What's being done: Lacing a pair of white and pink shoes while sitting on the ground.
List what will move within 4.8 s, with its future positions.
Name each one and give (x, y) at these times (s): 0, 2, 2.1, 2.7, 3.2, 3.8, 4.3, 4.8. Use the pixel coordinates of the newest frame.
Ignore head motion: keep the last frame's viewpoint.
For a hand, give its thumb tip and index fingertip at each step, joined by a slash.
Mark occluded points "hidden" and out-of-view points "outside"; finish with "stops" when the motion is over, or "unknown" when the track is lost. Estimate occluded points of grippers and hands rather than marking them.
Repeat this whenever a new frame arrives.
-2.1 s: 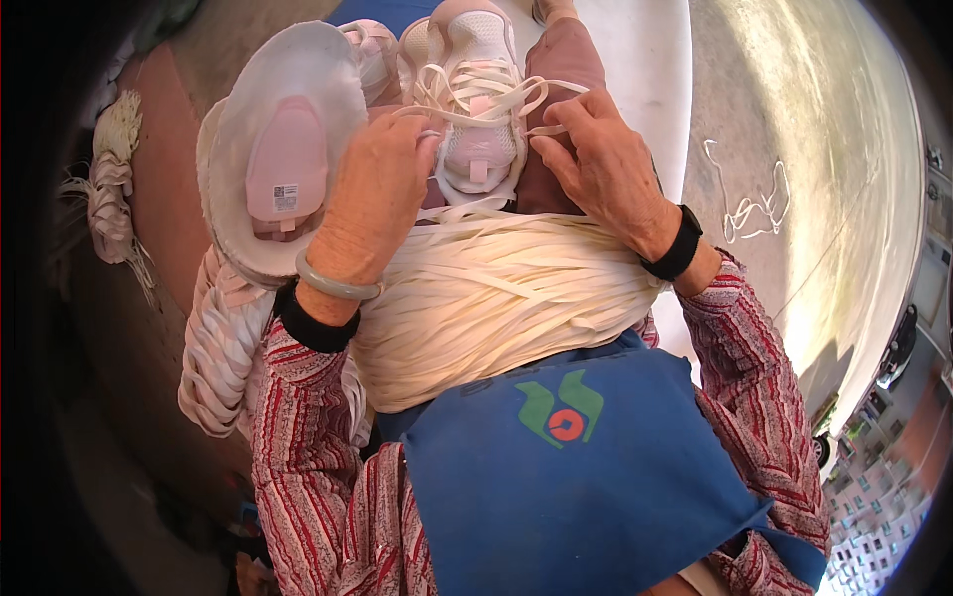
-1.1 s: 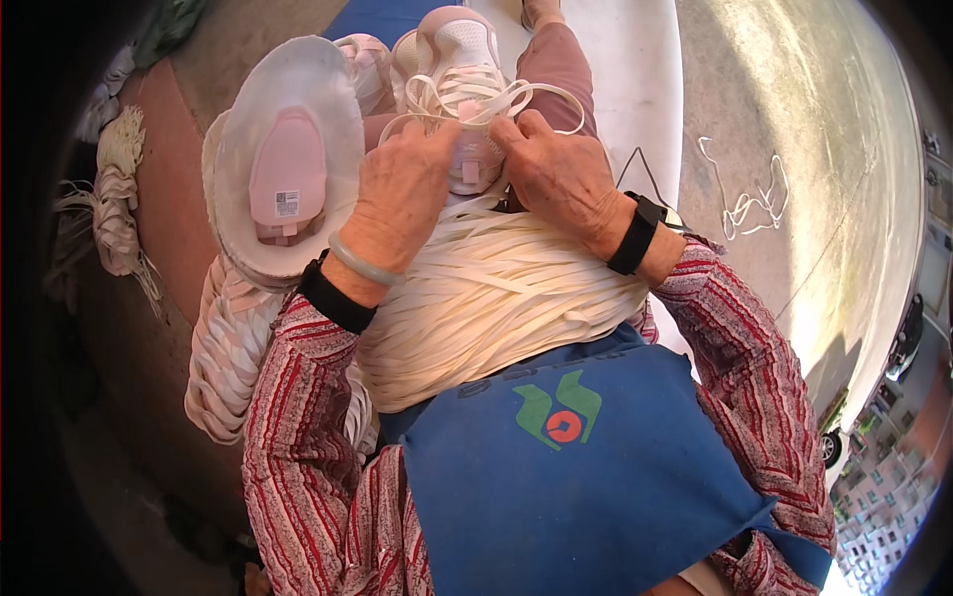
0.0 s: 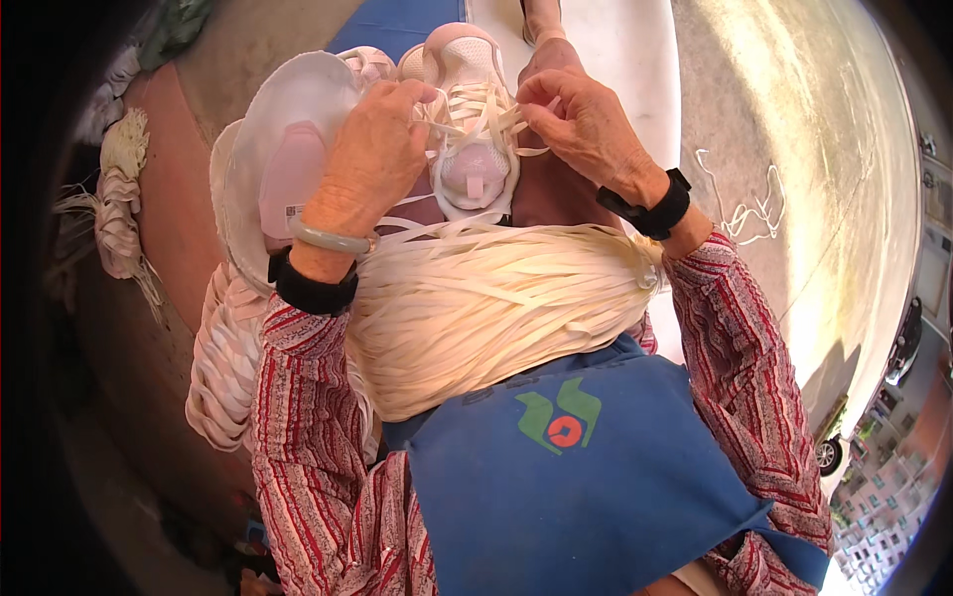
white and pink shoe upper: (474, 122) (448, 98) (446, 101) (450, 115) (445, 109) (442, 98) (441, 103) (442, 109)
flat white shoelace: (474, 113) (439, 93) (439, 93) (448, 82) (445, 103) (442, 90) (437, 100) (437, 106)
left hand: (421, 113)/(421, 88) (445, 157)/(437, 154) (439, 143)/(428, 143) (444, 94)/(430, 102) (451, 192)/(444, 191) (464, 200)/(454, 189) (477, 217)/(460, 209) (477, 208)/(465, 199)
right hand: (525, 110)/(523, 103) (477, 117)/(493, 115) (473, 121)/(487, 111) (465, 79)/(471, 81) (536, 127)/(536, 139) (513, 136)/(518, 142) (491, 116)/(486, 111) (484, 121)/(481, 123)

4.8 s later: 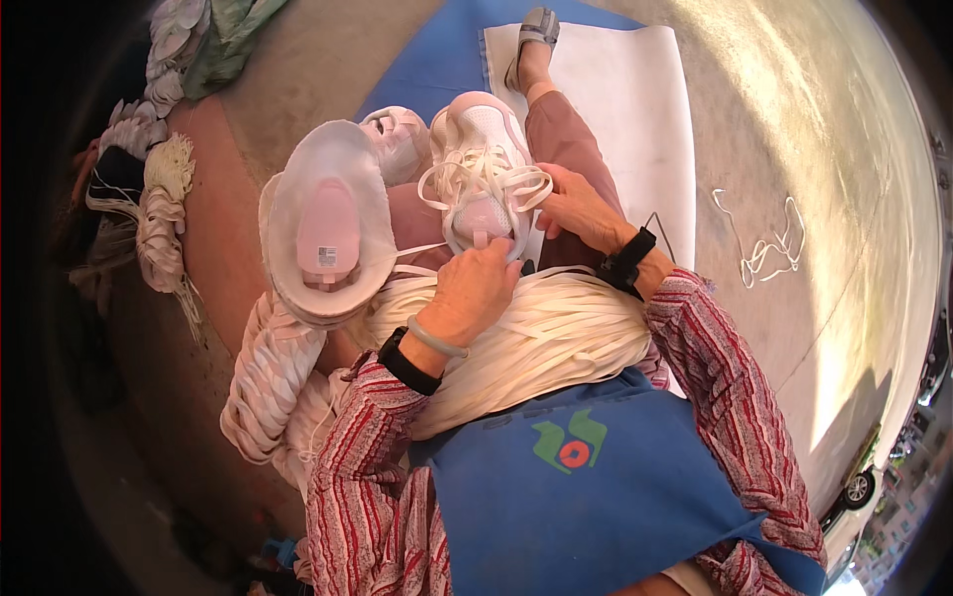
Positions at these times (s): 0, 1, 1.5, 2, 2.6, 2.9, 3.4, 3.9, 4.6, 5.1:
white and pink shoe upper: (484, 176) (443, 213) (450, 209) (436, 222) (326, 385) (308, 286) (233, 456) (329, 251) (328, 277) (328, 277)
white and pink shoe upper: hidden hidden hidden hidden (412, 163) (450, 209) (454, 204) (479, 181) (476, 167) (472, 199)
flat white shoelace: (479, 173) (430, 173) (433, 171) (440, 175) (417, 196) hidden hidden hidden hidden hidden
left hand: (515, 263)/(505, 254) (485, 232)/(475, 249) (486, 237)/(485, 242) (497, 247)/(499, 256) (458, 244)/(468, 256) (268, 265)/(300, 278) (364, 266)/(334, 232) (396, 272)/(389, 259) (413, 198)/(406, 194) (416, 233)/(411, 236)
right hand: (520, 190)/(518, 186) (528, 205)/(511, 191) (531, 202)/(510, 190) (527, 195)/(510, 196) (513, 202)/(506, 154) (493, 208)/(503, 175) (490, 202)/(513, 160) (517, 195)/(529, 169) (498, 223)/(513, 176) (462, 229)/(479, 161)

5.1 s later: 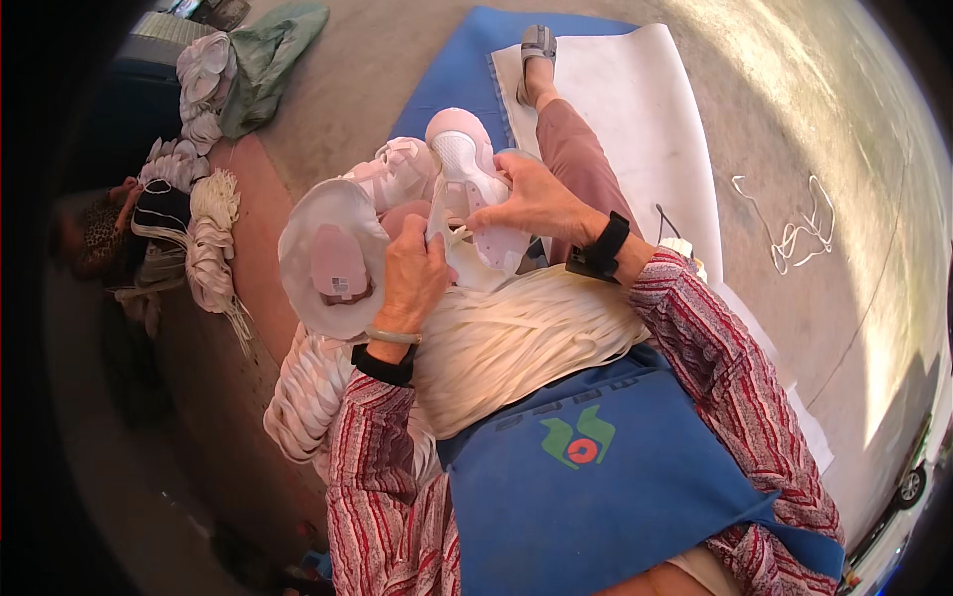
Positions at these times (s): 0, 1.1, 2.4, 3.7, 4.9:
white and pink shoe upper: (474, 197) (498, 174) (504, 189) (505, 197) (505, 197)
left hand: (438, 235)/(434, 237) (502, 219)/(485, 173) (501, 237)/(477, 185) (650, 326)/(661, 276) (654, 327)/(663, 277)
right hand: (473, 225)/(487, 170) (541, 200)/(534, 173) (531, 210)/(528, 188) (686, 278)/(681, 269) (881, 272)/(879, 276)

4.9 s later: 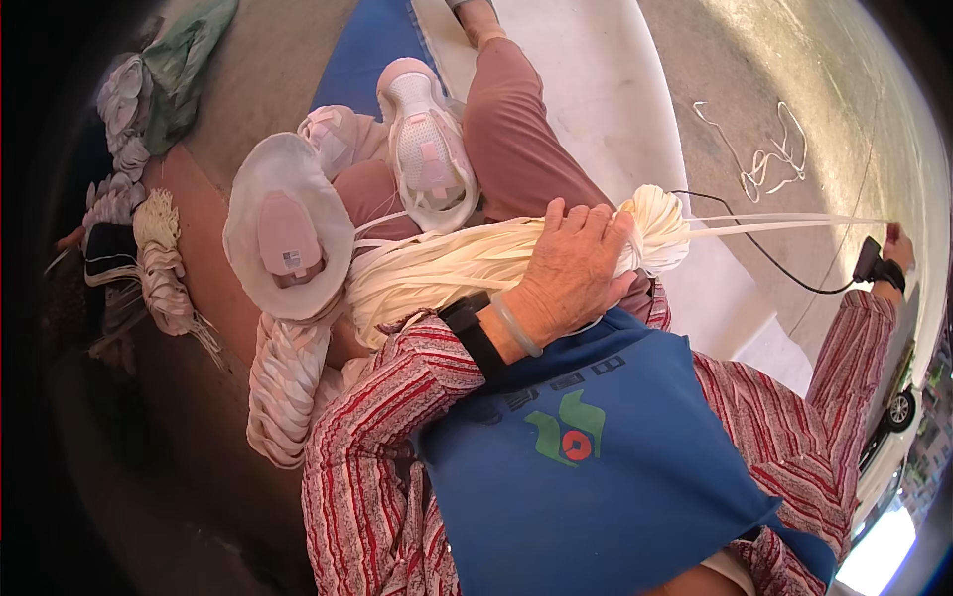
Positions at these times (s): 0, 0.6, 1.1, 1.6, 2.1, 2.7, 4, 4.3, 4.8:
flat white shoelace: (774, 222) (519, 62) (385, 200) (389, 224) (333, 198) (371, 239) (417, 215) (431, 231) (437, 223)
left hand: (630, 277)/(637, 217) (561, 172)/(525, 97) (287, 156)/(332, 138) (220, 294)/(234, 282) (198, 346)/(196, 317) (357, 372)/(363, 363) (363, 208)/(360, 206) (351, 296)/(348, 291) (389, 198)/(376, 188)
right hand: (881, 215)/(879, 219) (577, 54)/(541, 49) (429, 206)/(410, 169) (639, 96)/(645, 111) (472, 125)/(485, 123) (490, 161)/(489, 158) (510, 129)/(494, 121) (610, 39)/(591, 29) (563, 68)/(548, 74)

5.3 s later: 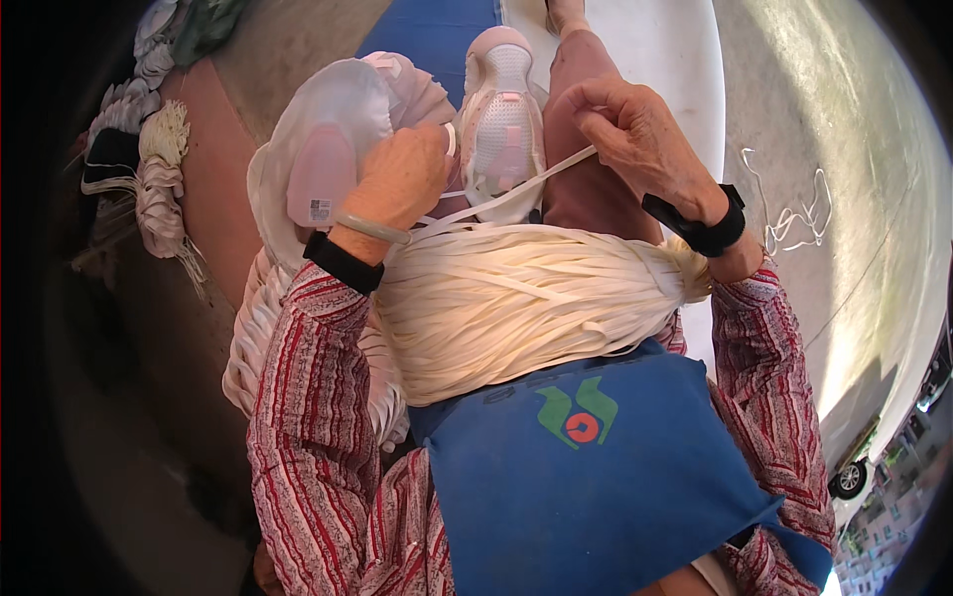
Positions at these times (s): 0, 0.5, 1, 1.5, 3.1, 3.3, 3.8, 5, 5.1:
white and pink shoe upper: (500, 127) (500, 127) (500, 127) (518, 137) (502, 128) (508, 129) (506, 119) (515, 107) (517, 98)
flat white shoelace: (491, 203) (495, 204) (515, 205) (519, 208) (511, 209) (495, 214) (509, 110) (547, 163) (553, 156)
left hand: (441, 153)/(428, 149) (418, 195)/(408, 193) (440, 154)/(435, 157) (497, 140)/(475, 133) (481, 150)/(468, 151) (480, 145)/(466, 150) (503, 133)/(483, 137) (507, 136)/(490, 124) (506, 141)/(491, 124)
right hand: (595, 119)/(568, 118) (584, 108)/(572, 108) (560, 102)/(555, 101) (550, 110)/(556, 106) (533, 130)/(545, 122) (529, 153)/(546, 145) (537, 147)/(551, 139) (553, 105)/(562, 101) (553, 102)/(562, 98)

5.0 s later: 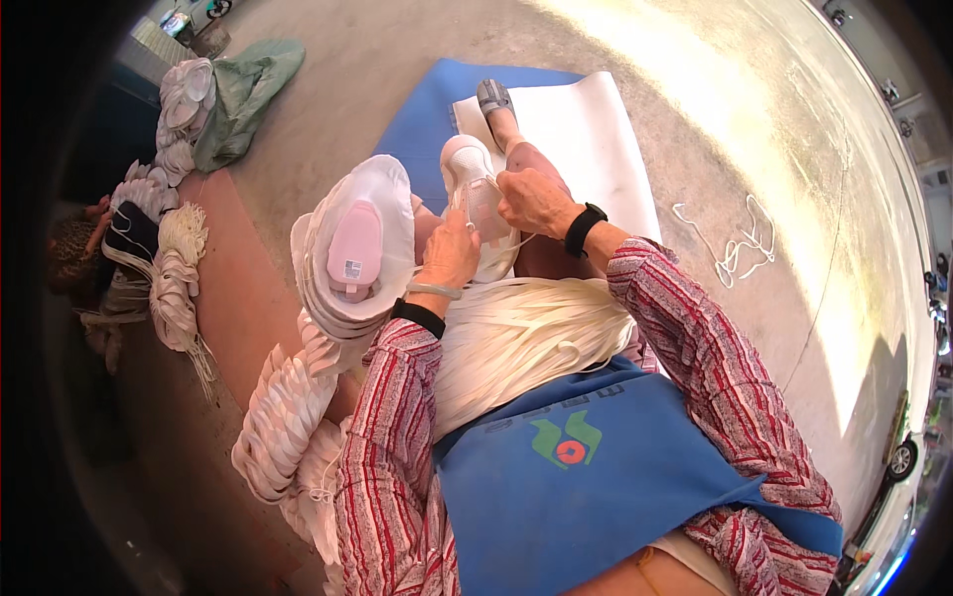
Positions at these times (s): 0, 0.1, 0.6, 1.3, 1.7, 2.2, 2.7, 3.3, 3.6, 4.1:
white and pink shoe upper: (476, 206) (477, 199) (461, 184) (469, 173) (474, 181) (483, 191) (484, 192) stops
left hand: (476, 231)/(462, 224) (475, 235)/(462, 224) (469, 237)/(468, 229) (489, 229)/(482, 214) (490, 247)/(490, 233) (479, 243)/(463, 236) (443, 230)/(443, 231) (442, 207)/(450, 212) (446, 182)/(453, 180) (474, 189)/(464, 184)
right hand: (505, 199)/(512, 195) (505, 197)/(512, 193) (484, 212)/(490, 205) (489, 203)/(494, 200) (504, 206)/(504, 196) (505, 212)/(512, 205) (543, 180)/(539, 178) (502, 174)/(500, 172) (500, 174)/(502, 176) (500, 179)/(505, 180)

